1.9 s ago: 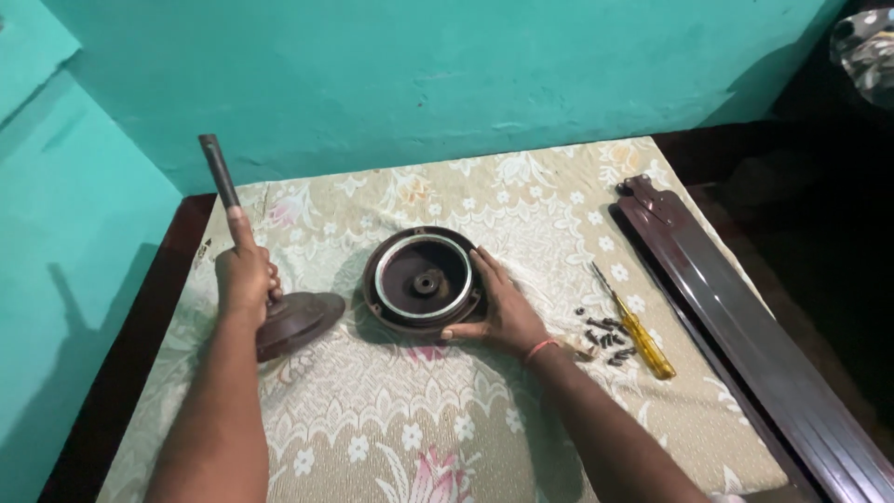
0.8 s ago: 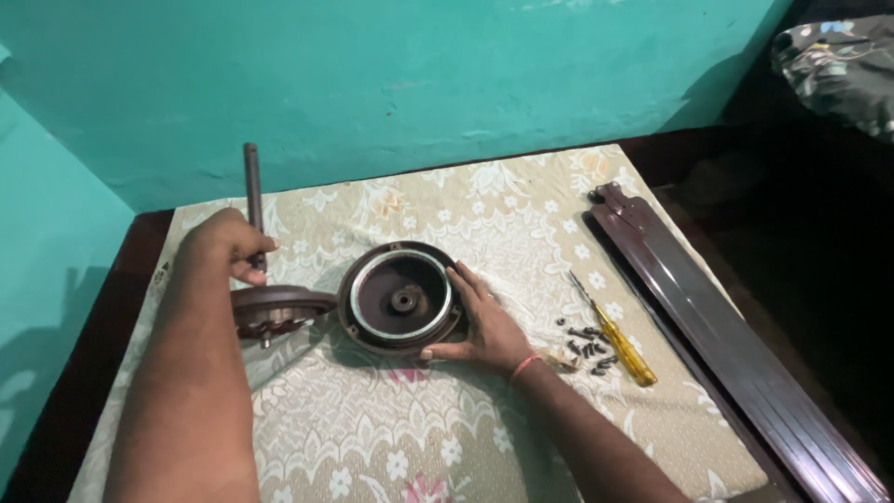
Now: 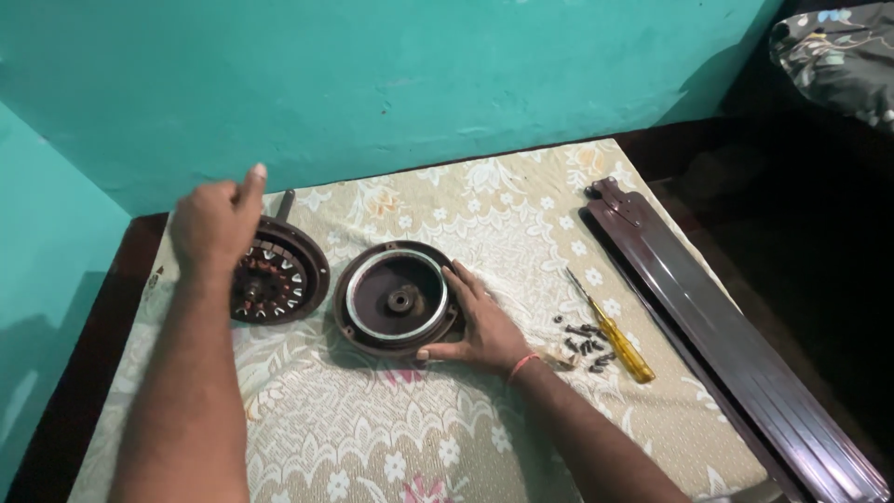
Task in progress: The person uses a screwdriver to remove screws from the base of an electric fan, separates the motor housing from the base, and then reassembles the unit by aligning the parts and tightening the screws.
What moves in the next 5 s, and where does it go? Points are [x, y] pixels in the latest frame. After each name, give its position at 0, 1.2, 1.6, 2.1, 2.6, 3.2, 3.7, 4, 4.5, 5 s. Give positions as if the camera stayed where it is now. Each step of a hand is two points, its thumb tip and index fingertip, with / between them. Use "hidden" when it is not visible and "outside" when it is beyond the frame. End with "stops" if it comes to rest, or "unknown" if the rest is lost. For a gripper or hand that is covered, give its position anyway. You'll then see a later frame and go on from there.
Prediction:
fan motor housing with stator and shaft: [270, 272] [253, 279] [242, 280] stops
left hand: [265, 177]/[249, 217] [226, 213]/[212, 206] [193, 223]/[167, 209] [274, 297]/[265, 282] [392, 296]/[391, 272] [375, 292]/[346, 266] [359, 306]/[323, 291] [349, 308]/[347, 308] [362, 308]/[353, 300] [368, 322]/[348, 294]
right hand: [421, 364]/[448, 268] [419, 367]/[448, 269] [420, 366]/[450, 268] [424, 342]/[451, 269] [405, 308]/[407, 263] [424, 300]/[422, 259] [432, 295]/[459, 253] [446, 284]/[450, 275] [462, 282]/[455, 260] [473, 282]/[474, 266]

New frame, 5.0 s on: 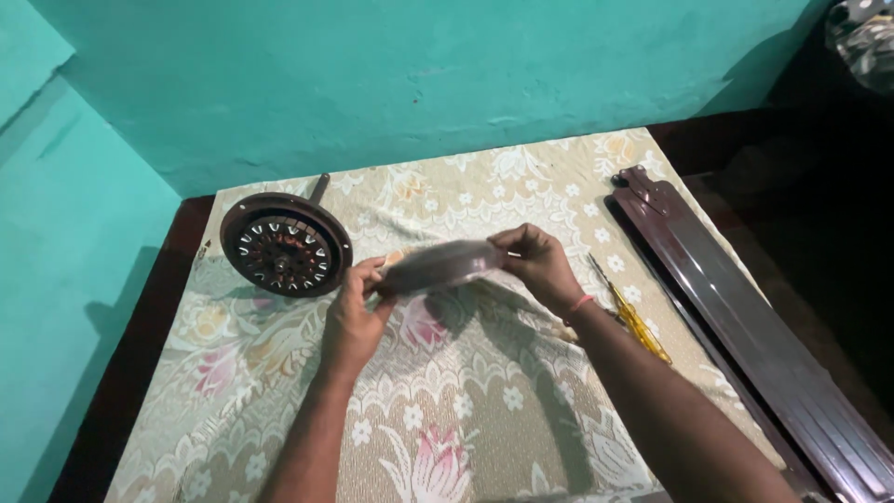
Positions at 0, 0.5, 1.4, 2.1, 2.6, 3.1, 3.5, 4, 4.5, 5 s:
round motor cover with silver ring: [440, 267] [456, 301] [456, 296] [455, 282] [460, 284] [460, 288] [461, 283] [486, 285] stops
left hand: [396, 293]/[378, 265] [386, 319]/[408, 287] [387, 315]/[404, 274] [406, 268]/[401, 263] [406, 269]/[409, 270] [406, 271]/[406, 270] [405, 272]/[407, 273] [288, 251]/[291, 266] [209, 220]/[211, 210] [230, 218]/[244, 213]
right hand: [497, 260]/[498, 244] [450, 312]/[424, 283] [512, 313]/[497, 265] [512, 260]/[508, 250] [514, 260]/[512, 261] [513, 264]/[512, 264] [514, 262]/[513, 263] [427, 269]/[423, 237] [343, 238]/[342, 222] [369, 242]/[365, 239]

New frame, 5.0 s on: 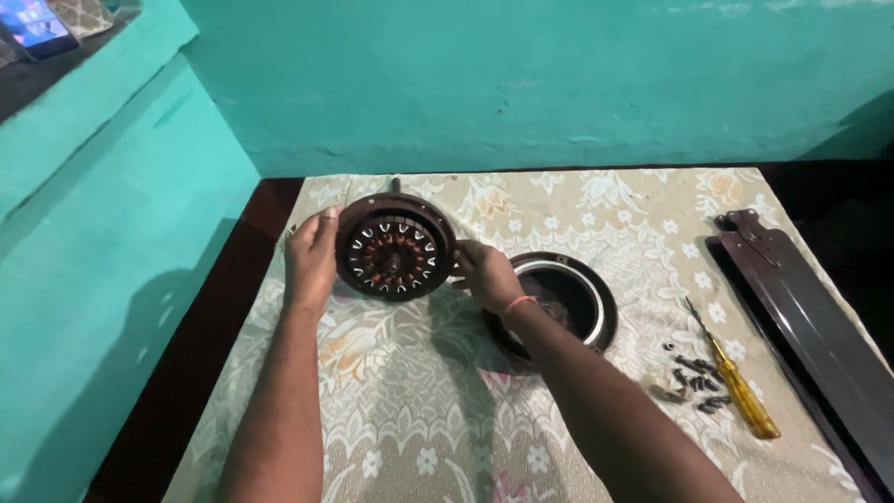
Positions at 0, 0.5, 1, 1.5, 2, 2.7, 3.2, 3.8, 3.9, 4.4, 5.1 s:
fan motor housing with stator and shaft: [394, 247] [388, 269] [411, 311] [418, 306] [500, 298] [537, 303] [537, 294] [552, 297] [552, 299] stops
left hand: [333, 211]/[343, 206] [331, 240]/[343, 241] [390, 249]/[394, 273] [416, 245]/[409, 286] [516, 236]/[505, 261] [556, 245]/[537, 274] [559, 242]/[547, 256] [573, 244]/[561, 256] [572, 241]/[554, 265] [589, 245]/[570, 267] [588, 241]/[567, 270]
right hand: [454, 251]/[448, 247] [452, 272]/[445, 256] [459, 276]/[444, 260] [482, 298]/[470, 266] [617, 270]/[603, 257] [603, 285]/[596, 269] [615, 282]/[598, 277] [612, 289]/[599, 274] [612, 293]/[600, 275] [614, 294]/[601, 275] [614, 293]/[601, 282]

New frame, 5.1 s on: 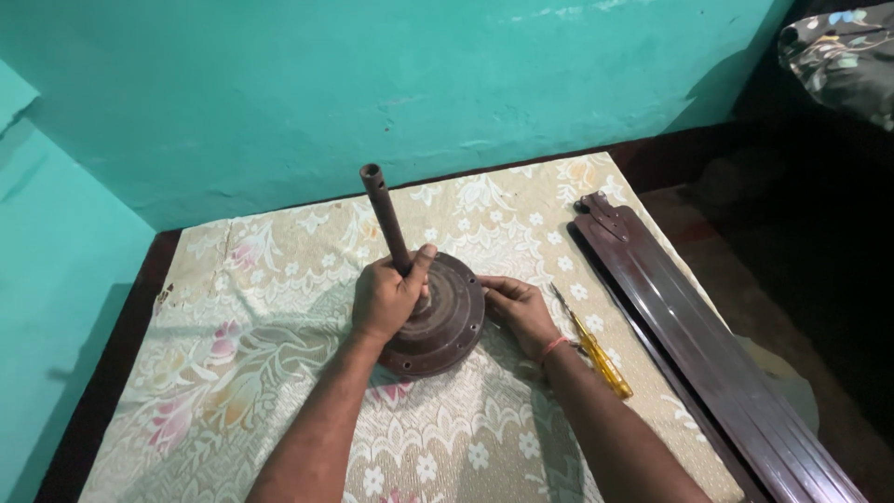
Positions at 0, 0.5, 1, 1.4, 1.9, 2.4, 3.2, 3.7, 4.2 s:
left hand: [433, 252]/[428, 281] [435, 253]/[425, 283] [435, 254]/[427, 286] [435, 257]/[427, 289] [434, 271]/[423, 280] [405, 303]/[393, 282] [391, 296]/[394, 281] stops
right hand: [485, 291]/[474, 283] [485, 297]/[472, 281] [483, 296]/[472, 279] [488, 295]/[471, 276] [483, 287]/[470, 277] [480, 290]/[472, 278] [481, 292]/[474, 282] [483, 292]/[477, 284] [509, 282]/[502, 275]

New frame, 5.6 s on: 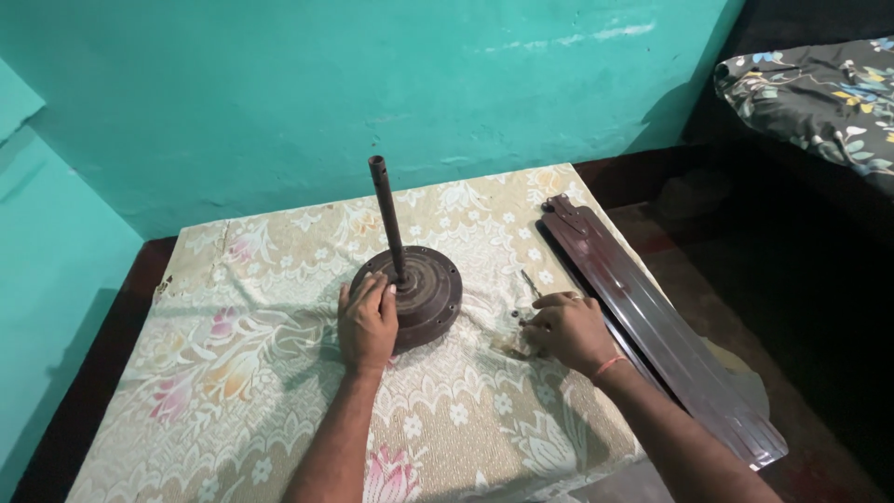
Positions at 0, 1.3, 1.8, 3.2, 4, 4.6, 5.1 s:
yellow-handled screwdriver: [536, 292] [553, 313] [550, 319] [345, 234] [357, 234] [356, 236] [362, 228]
small dark screw: hidden [546, 273] [536, 258] [449, 264] stops
left hand: [388, 289]/[384, 277] [560, 362]/[588, 350] [558, 360]/[607, 340] [387, 264]/[369, 236] [396, 258]/[381, 232] [400, 263]/[385, 238] [403, 256]/[388, 232]
right hand: [528, 334]/[531, 334] [553, 270]/[553, 264] [545, 255]/[541, 248] [450, 265]/[450, 260] [458, 266]/[456, 259] [454, 276]/[450, 268] [456, 271]/[451, 266]

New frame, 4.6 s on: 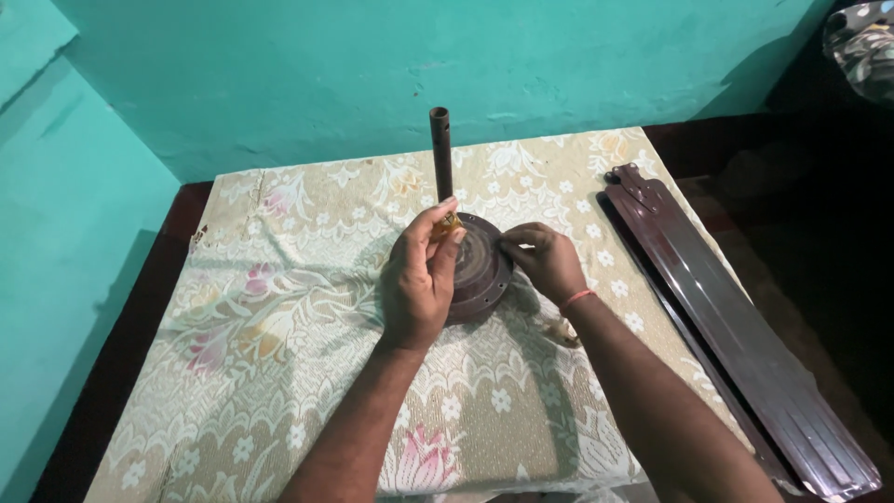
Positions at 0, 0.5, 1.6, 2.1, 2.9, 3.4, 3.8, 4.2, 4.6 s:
yellow-handled screwdriver: [447, 225] [451, 220] [492, 190] [503, 177] [514, 170] [506, 160] [510, 157] [512, 161] hidden
left hand: [459, 237]/[444, 207] [463, 230]/[449, 201] [492, 183]/[488, 151] [516, 170]/[502, 137] [531, 173]/[514, 130] [522, 164]/[499, 121] [522, 167]/[506, 119] [524, 168]/[514, 115] [528, 164]/[518, 113]

